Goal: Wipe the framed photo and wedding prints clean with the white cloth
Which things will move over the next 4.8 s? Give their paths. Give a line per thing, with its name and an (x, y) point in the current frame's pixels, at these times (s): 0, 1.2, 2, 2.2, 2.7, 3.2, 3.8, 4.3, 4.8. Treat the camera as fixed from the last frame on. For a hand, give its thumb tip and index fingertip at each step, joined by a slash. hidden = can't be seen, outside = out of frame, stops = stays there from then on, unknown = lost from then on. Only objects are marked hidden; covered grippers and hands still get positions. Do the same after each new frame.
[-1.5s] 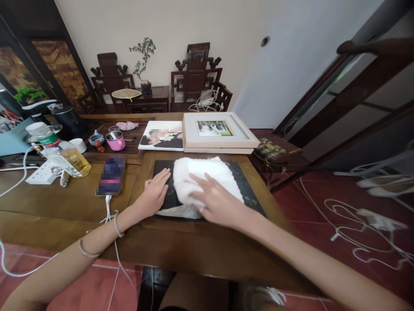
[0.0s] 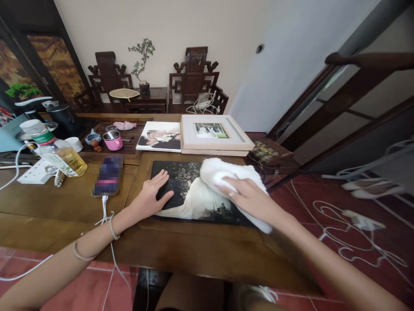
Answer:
white fluffy cloth: (233, 183) (236, 178) (232, 165) (234, 172) (238, 199) (227, 175) (219, 177) (214, 209) (201, 166)
right hand: (220, 185)/(221, 195) (234, 190)/(239, 198) (226, 168)/(233, 176) (229, 183)/(230, 189) (241, 222)/(244, 228) (220, 189)/(218, 195) (213, 186)/(212, 192) (215, 236)/(211, 242) (191, 171)/(188, 176)

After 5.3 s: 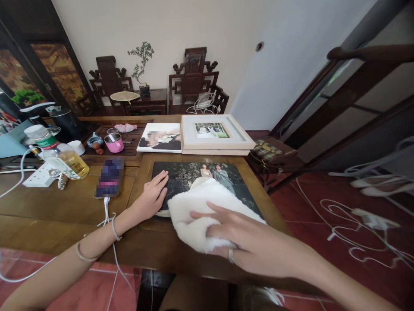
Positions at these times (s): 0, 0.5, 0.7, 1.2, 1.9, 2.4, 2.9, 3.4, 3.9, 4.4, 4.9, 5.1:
white fluffy cloth: (208, 214) (193, 162) (197, 177) (218, 184) (202, 209) (181, 164) (216, 165) (237, 168) (242, 208) (230, 167) (250, 215) (230, 174)
right hand: (216, 243)/(209, 254) (180, 171)/(177, 173) (186, 194)/(181, 196) (210, 197)/(207, 200) (207, 234)/(201, 235) (169, 167)/(175, 175) (208, 168)/(214, 176) (253, 186)/(226, 183) (262, 239)/(236, 240) (245, 186)/(220, 181) (277, 252)/(243, 244) (249, 196)/(223, 192)

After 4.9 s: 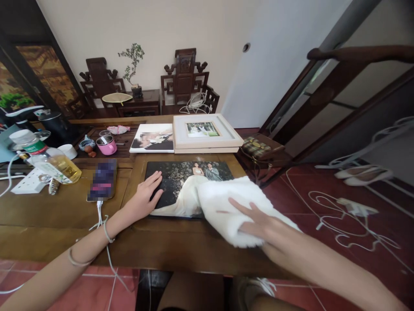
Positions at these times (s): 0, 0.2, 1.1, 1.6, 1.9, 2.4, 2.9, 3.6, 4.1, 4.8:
white fluffy cloth: (238, 210) (220, 172) (221, 187) (217, 179) (227, 218) (200, 162) (213, 213) (199, 191) (187, 171) (196, 216)
right hand: (263, 243)/(232, 238) (237, 192)/(214, 189) (241, 212)/(215, 211) (234, 203)/(210, 200) (252, 247)/(220, 249) (210, 175)/(192, 178) (236, 241)/(203, 244) (208, 218)/(182, 214) (193, 188)/(173, 185) (223, 239)/(190, 243)

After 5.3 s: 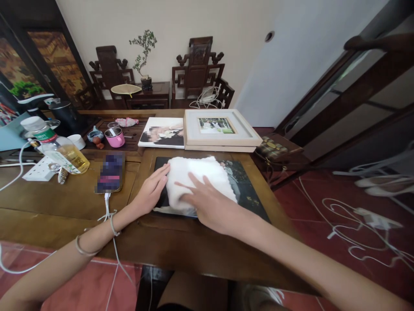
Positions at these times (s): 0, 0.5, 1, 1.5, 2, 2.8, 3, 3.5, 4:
white fluffy cloth: (198, 183) (215, 216) (180, 157) (206, 159) (243, 174) (236, 161) (239, 176) (246, 193) (235, 172)
left hand: (167, 178)/(174, 168) (170, 185)/(176, 175) stops
right hand: (207, 207)/(181, 204) (243, 247)/(207, 247) (181, 167)/(166, 169) (212, 168)/(193, 168) (257, 197)/(232, 189) (243, 170)/(222, 165) (258, 199)/(230, 192) (265, 226)/(235, 217) (249, 197)/(225, 189)

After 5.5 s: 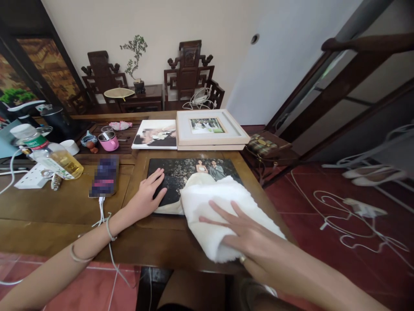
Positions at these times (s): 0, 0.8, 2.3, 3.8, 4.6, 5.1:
white fluffy cloth: (225, 217) (213, 212) (188, 160) (193, 212) (167, 160) (219, 160)
left hand: (166, 189)/(169, 175) (166, 189)/(169, 174) (160, 186)/(168, 174) (161, 181)/(165, 168) (164, 187)/(172, 181) (164, 188)/(169, 177)
right hand: (255, 255)/(219, 253) (228, 244)/(197, 243) (188, 176)/(172, 171) (216, 241)/(196, 256) (167, 171)/(153, 171) (225, 170)/(209, 172)

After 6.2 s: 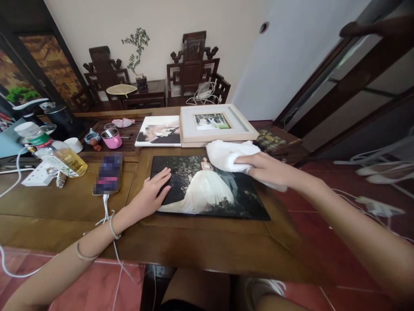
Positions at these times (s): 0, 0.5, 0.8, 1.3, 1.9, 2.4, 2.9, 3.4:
white fluffy cloth: (238, 159) (249, 191) (262, 225) (226, 158) (248, 216) (222, 157) (238, 219) (215, 158)
right hand: (248, 171)/(230, 167) (275, 223)/(245, 214) (279, 266)/(248, 254) (236, 170)/(218, 168) (255, 246)/(231, 243) (225, 175)/(206, 171) (255, 251)/(224, 250) (219, 176)/(200, 174)

